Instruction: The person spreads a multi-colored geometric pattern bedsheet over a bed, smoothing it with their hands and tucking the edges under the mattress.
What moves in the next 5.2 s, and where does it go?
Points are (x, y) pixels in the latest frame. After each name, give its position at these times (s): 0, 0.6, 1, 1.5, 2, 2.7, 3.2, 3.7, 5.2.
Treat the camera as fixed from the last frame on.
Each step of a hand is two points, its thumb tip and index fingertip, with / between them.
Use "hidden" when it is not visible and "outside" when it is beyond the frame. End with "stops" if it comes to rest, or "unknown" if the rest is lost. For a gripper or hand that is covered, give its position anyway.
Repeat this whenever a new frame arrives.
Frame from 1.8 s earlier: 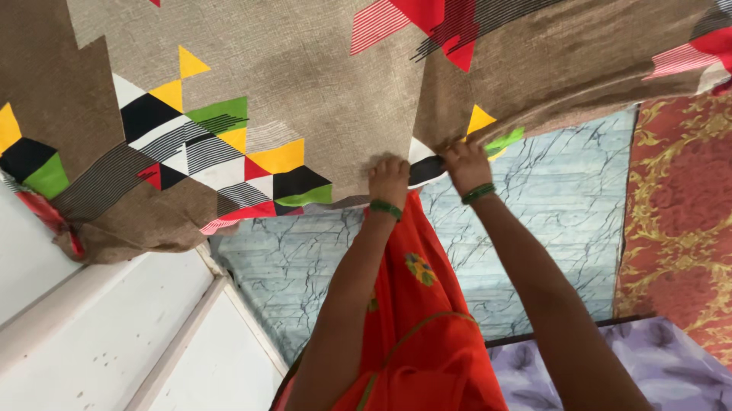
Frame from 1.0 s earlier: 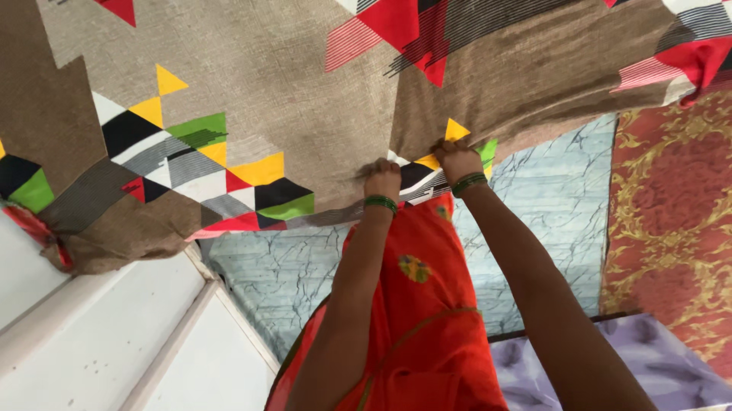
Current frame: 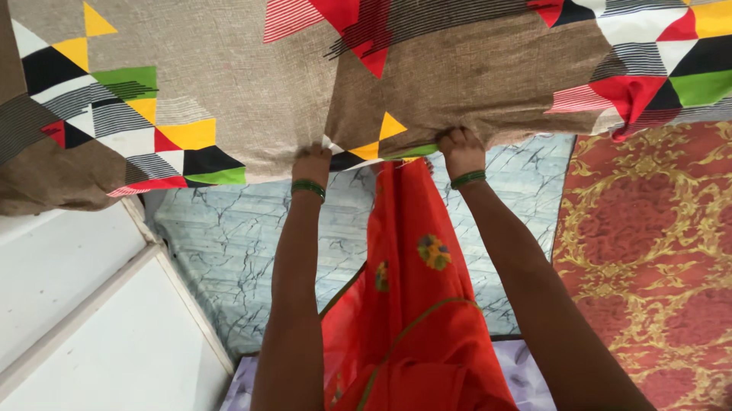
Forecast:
multi-colored geometric pattern bedsheet: (315, 80) (336, 76) (343, 74) (352, 69) (356, 61) (381, 69) (430, 66) (454, 61) (470, 58)
left hand: (323, 161)/(326, 154) (337, 170)/(336, 164) (416, 148)/(417, 142) (420, 163)/(418, 154) (453, 149)/(448, 135) (438, 157)/(440, 150) (519, 142)/(519, 127) (544, 145)/(544, 129) (583, 141)/(573, 120)
right hand: (444, 145)/(441, 143) (447, 172)/(449, 164) (486, 139)/(485, 135) (496, 154)/(496, 149) (523, 131)/(522, 131) (520, 150)/(518, 143) (576, 130)/(575, 121) (593, 136)/(594, 128) (706, 123)/(702, 121)

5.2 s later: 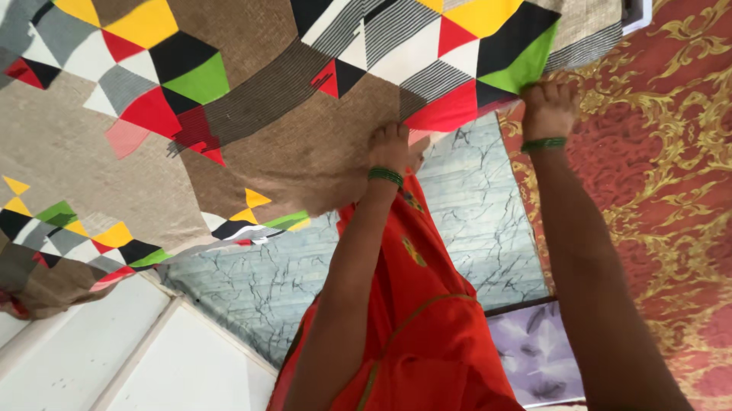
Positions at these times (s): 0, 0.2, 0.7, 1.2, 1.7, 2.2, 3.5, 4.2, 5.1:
multi-colored geometric pattern bedsheet: (257, 120) (257, 118) (249, 106) (240, 96) (252, 97) (259, 86) (274, 114) (249, 143) (239, 138)
left hand: (421, 142)/(401, 126) (424, 143)/(401, 124) (398, 127)/(399, 121) (369, 98)/(403, 113) (355, 131)/(376, 126) (325, 128)/(348, 104) (290, 194)/(317, 170) (278, 181)/(287, 172) (292, 217)/(299, 215)
right hand: (525, 92)/(520, 91) (518, 93)/(513, 87) (441, 96)/(455, 88) (451, 66)/(444, 71) (470, 78)/(462, 83) (530, 55)/(503, 64) (405, 130)/(409, 119) (334, 141)/(329, 141) (311, 156)/(320, 156)

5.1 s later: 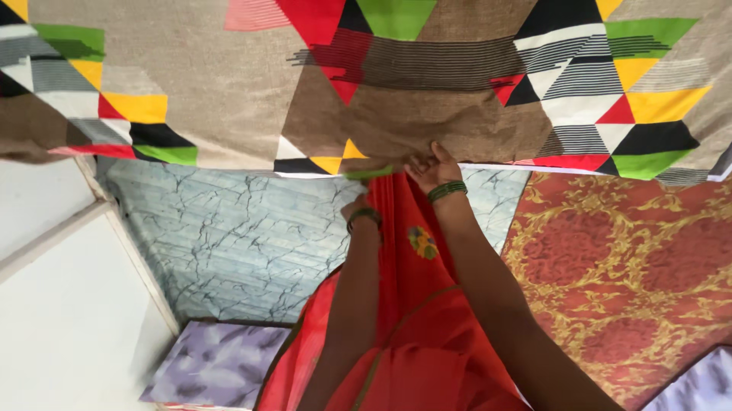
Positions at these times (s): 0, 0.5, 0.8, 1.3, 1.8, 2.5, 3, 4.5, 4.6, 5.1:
multi-colored geometric pattern bedsheet: (366, 86) (357, 78) (316, 80) (255, 70) (256, 75) (258, 76) (226, 68) (188, 57) stops
left hand: (355, 184)/(361, 185) (314, 140)/(339, 132) (334, 161)/(322, 149) (310, 176)/(297, 153) (294, 151)/(286, 147) (297, 150)/(291, 131) (305, 153)/(301, 133) (290, 132)/(288, 127) (291, 132)/(287, 129) (290, 134)/(283, 133)
right hand: (434, 143)/(430, 145) (440, 140)/(437, 143) (444, 148)/(437, 144) (363, 154)/(362, 152) (353, 124)/(350, 124) (344, 126)/(346, 143) (342, 129)/(374, 145) (330, 158)/(337, 149) (334, 157)/(344, 150) (353, 158)/(369, 154)

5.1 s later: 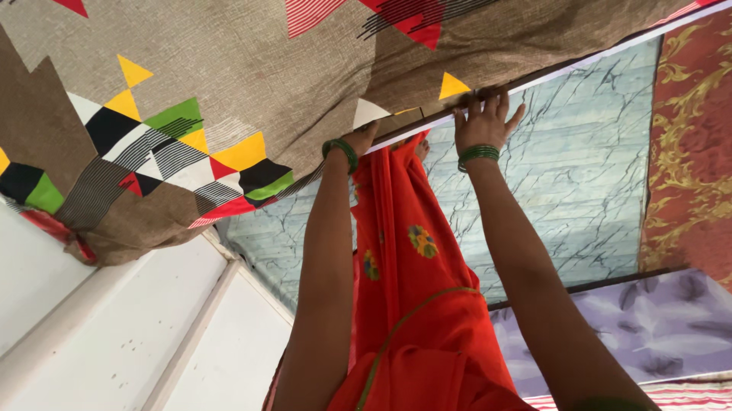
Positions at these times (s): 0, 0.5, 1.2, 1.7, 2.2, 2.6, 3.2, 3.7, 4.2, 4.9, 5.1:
multi-colored geometric pattern bedsheet: (263, 91) (259, 87) (258, 87) (260, 87) (260, 92) (255, 106) (257, 117) (250, 131) (245, 139) (232, 127) (232, 118)
left hand: (379, 118)/(367, 125) (378, 120)/(366, 127) (381, 119)/(372, 120) (377, 119)/(366, 119) (381, 122)/(379, 126) (380, 167)/(359, 144) (329, 177)/(312, 169) (273, 199)/(267, 193) (262, 195)/(260, 194) (250, 170)/(262, 169) (235, 155)/(257, 153)
right hand: (455, 110)/(470, 99) (482, 90)/(494, 86) (490, 103)/(481, 95) (443, 136)/(439, 109) (390, 109)/(390, 118) (409, 105)/(403, 102) (407, 109)/(402, 101) (326, 169)/(337, 128) (301, 189)/(302, 184) (298, 178)/(298, 179) (297, 171)/(297, 171)

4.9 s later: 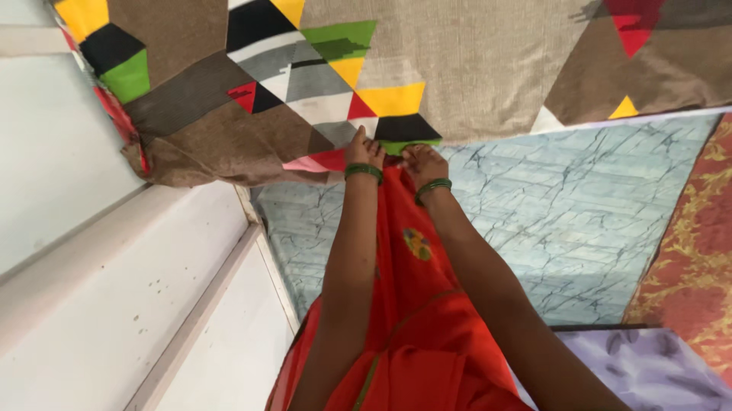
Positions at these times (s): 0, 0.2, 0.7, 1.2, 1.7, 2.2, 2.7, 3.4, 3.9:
multi-colored geometric pattern bedsheet: (366, 74) (368, 65) (381, 40) (374, 40) (369, 51) (364, 64) (350, 65) (353, 63) (358, 40)
left hand: (361, 125)/(364, 129) (353, 104)/(367, 111) (345, 125)/(355, 129) (340, 105)/(363, 116) (331, 126)/(335, 130) (216, 168)/(234, 145) (185, 160)/(202, 135) (191, 150)/(214, 134) (175, 156)/(188, 138)
right hand: (421, 145)/(420, 146) (420, 138)/(415, 139) (414, 131)/(411, 133) (407, 132)/(399, 136) (438, 111)/(423, 104) (411, 139)/(407, 140) (327, 144)/(324, 145) (309, 143)/(304, 145) (300, 141)/(304, 144)

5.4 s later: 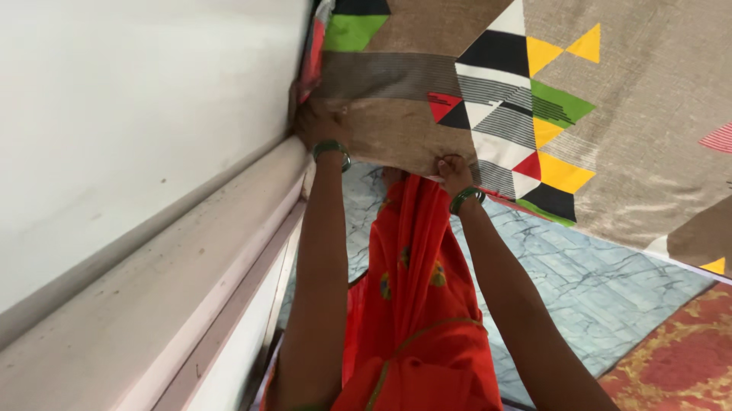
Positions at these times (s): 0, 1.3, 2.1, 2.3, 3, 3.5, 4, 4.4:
multi-colored geometric pattern bedsheet: (532, 114) (544, 110) (578, 54) stops
left hand: (343, 112)/(304, 95) (438, 95)/(419, 52) (447, 91)/(415, 35) (448, 92)/(416, 38) outside outside outside outside
right hand: (441, 160)/(443, 159) (509, 121)/(536, 102) outside outside outside outside outside outside

